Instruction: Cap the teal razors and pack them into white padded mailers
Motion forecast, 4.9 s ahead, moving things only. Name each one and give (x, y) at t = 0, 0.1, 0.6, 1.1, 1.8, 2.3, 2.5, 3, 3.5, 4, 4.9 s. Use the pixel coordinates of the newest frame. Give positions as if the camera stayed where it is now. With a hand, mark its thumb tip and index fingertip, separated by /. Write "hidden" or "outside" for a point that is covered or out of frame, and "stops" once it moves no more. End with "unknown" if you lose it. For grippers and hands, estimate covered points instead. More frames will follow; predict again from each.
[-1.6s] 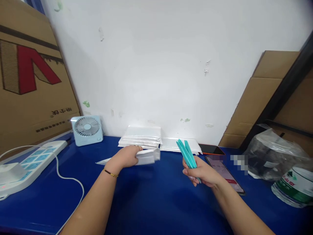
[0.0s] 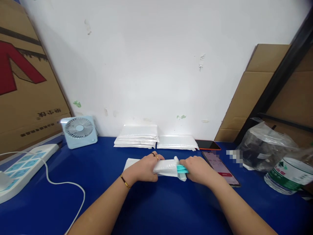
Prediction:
white padded mailer: (154, 167) (153, 170) (153, 169) (153, 164) (158, 177) (160, 161) (176, 138) stops
bunch of teal razors: (181, 169) (183, 172) (180, 161) (174, 156) hidden hidden hidden hidden hidden hidden hidden
white padded mailer: (138, 131) (138, 131) (138, 131) (138, 131) (138, 131) (138, 131) (138, 131) (138, 131) (138, 131) (136, 147) (131, 143)
left hand: (156, 177)/(165, 162) (163, 181)/(170, 164) (167, 171)/(167, 165) (170, 167)/(168, 147) (161, 155)/(165, 152) (163, 157)/(178, 166) (148, 142)/(166, 148) (142, 141)/(153, 142) (134, 139)/(142, 140) (132, 138)/(136, 137) (150, 146)/(145, 132)
right hand: (190, 171)/(184, 168) (188, 173)/(180, 166) (181, 159)/(175, 144) (181, 150)/(178, 155) (186, 120)/(169, 118) (183, 134)/(180, 136) (194, 129)/(193, 132) (189, 135)/(190, 135) (152, 128)/(153, 127) (164, 160)/(158, 160) (164, 153)/(162, 159)

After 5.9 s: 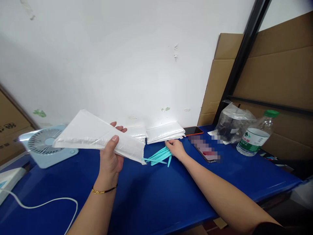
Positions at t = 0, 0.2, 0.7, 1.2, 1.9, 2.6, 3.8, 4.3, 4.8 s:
white padded mailer: (100, 137) (96, 137) (99, 171) stops
bunch of teal razors: (159, 157) (160, 159) (162, 160) (166, 159) (163, 174) stops
teal razor: hidden hidden hidden hidden (163, 159) (155, 153) (157, 153) (157, 153) hidden
teal razor: hidden hidden hidden hidden hidden hidden hidden (164, 164) (153, 154)
left hand: (117, 136)/(115, 124) (125, 138)/(116, 122) (136, 172)/(130, 144) (164, 168)/(164, 154) (158, 161)/(160, 157) (150, 154)/(151, 154) (155, 162)/(154, 162) (155, 158)/(154, 159) (149, 157)/(148, 156)
right hand: (166, 141)/(170, 149) (165, 143)/(169, 150) (181, 143)/(171, 140) (179, 159)/(176, 157) (173, 156)/(171, 154) (171, 151)/(171, 150) (170, 159)/(171, 157) (177, 162)/(176, 159) (173, 152)/(174, 151)

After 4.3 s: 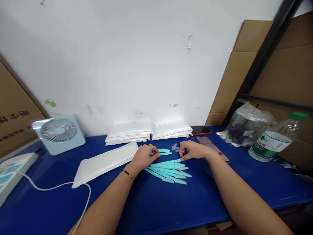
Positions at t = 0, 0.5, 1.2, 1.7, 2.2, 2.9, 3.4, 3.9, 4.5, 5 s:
teal razor: (169, 162) (157, 150) hidden hidden hidden hidden hidden hidden hidden hidden
teal razor: hidden hidden (164, 158) (160, 151) hidden hidden hidden hidden hidden hidden
teal razor: hidden hidden hidden (165, 166) (166, 158) (161, 155) hidden hidden hidden hidden
teal razor: hidden hidden hidden hidden hidden (164, 161) (163, 154) hidden hidden hidden
teal razor: hidden hidden hidden hidden hidden hidden hidden (168, 170) (165, 158) hidden
teal razor: hidden hidden hidden hidden hidden hidden hidden hidden (170, 170) (162, 158)
left hand: (160, 155)/(158, 155) (154, 153)/(152, 152) (156, 157)/(154, 160) (154, 152)/(152, 153) (158, 159)/(156, 161) (158, 153)/(159, 149) (156, 148)/(154, 153) (163, 168)/(161, 167) (163, 163)/(160, 159) (156, 156)/(155, 157)
right hand: (182, 161)/(181, 157) (179, 150)/(180, 149) (178, 155)/(177, 156) (177, 153)/(179, 151) (177, 159)/(178, 157) (180, 163)/(180, 162) (179, 152)/(177, 154) (178, 171)/(178, 168) (182, 152)/(180, 152) (179, 157)/(180, 157)

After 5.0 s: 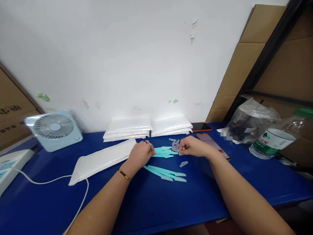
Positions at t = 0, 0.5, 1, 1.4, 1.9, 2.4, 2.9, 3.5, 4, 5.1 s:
bunch of teal razors: (163, 152) (163, 152) (163, 152) (163, 152) (163, 152) (163, 152) (163, 152) (161, 156) (169, 162) (162, 169)
teal razor: (167, 171) (167, 164) (166, 159) hidden hidden hidden hidden hidden hidden hidden
teal razor: (168, 175) (168, 175) (168, 173) (161, 159) hidden hidden hidden hidden hidden hidden
teal razor: (157, 174) (157, 174) (157, 174) (157, 174) (163, 156) (154, 138) (155, 141) (163, 134) (155, 150) (163, 152)
clear razor cap: hidden hidden hidden hidden hidden (173, 139) (167, 139) (172, 132) (166, 147) hidden
left hand: (155, 153)/(154, 154) (159, 164)/(157, 164) (160, 170)/(159, 168) (154, 155)/(153, 154) (156, 163)/(155, 162) (151, 143)/(153, 147) (151, 141)/(152, 148) (159, 146)/(158, 139) (168, 173)/(167, 157) (156, 153)/(157, 156)
right hand: (179, 155)/(180, 154) (179, 165)/(179, 163) (179, 154)/(179, 154) (178, 153)/(180, 153) (173, 158)/(169, 154) (177, 138)/(176, 140) (171, 137)/(171, 138) (175, 133)/(174, 134) (168, 144)/(168, 145) (179, 145)/(176, 144)

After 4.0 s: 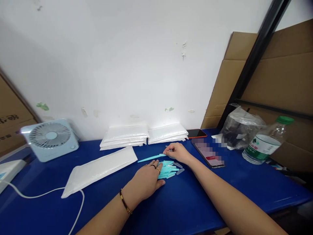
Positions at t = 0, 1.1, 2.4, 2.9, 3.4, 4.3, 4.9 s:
bunch of teal razors: (165, 170) (159, 177) stops
teal razor: (152, 158) (159, 160) hidden hidden hidden hidden hidden
left hand: (164, 181)/(164, 165) (153, 160)/(154, 163) (158, 168)/(155, 169) (154, 159)/(153, 162) (153, 155)/(152, 157) (157, 165)/(155, 161) (155, 157)/(153, 161)
right hand: (165, 152)/(165, 152) (175, 152)/(173, 151) (181, 167)/(180, 166) (175, 159)/(172, 159) (171, 152)/(172, 152) (179, 168)/(175, 163) (177, 154)/(177, 155)

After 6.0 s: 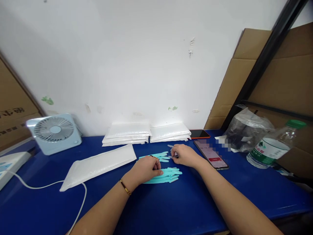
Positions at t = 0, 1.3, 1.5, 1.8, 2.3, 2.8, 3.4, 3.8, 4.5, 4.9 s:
teal razor: hidden (161, 155) (160, 155) (161, 155) (148, 149) (155, 153) (156, 151) stops
clear razor cap: hidden (172, 149) (170, 150) (171, 150) (169, 149) (173, 150) (171, 145) (164, 150) hidden hidden
left hand: (163, 173)/(160, 172) (157, 156)/(154, 159) (156, 156)/(154, 159) (156, 156)/(154, 159) (145, 147)/(143, 151) (152, 153)/(150, 156) (152, 151)/(151, 155) (156, 152)/(154, 156) (160, 169)/(157, 171) (154, 159)/(152, 161)
right hand: (176, 158)/(174, 158) (175, 153)/(176, 151) (174, 152)/(175, 150) (175, 153)/(176, 151) (171, 151)/(171, 149) (176, 152)/(176, 153) (173, 143)/(173, 145) (166, 148)/(166, 149) (178, 155)/(178, 155) (179, 157)/(178, 156)

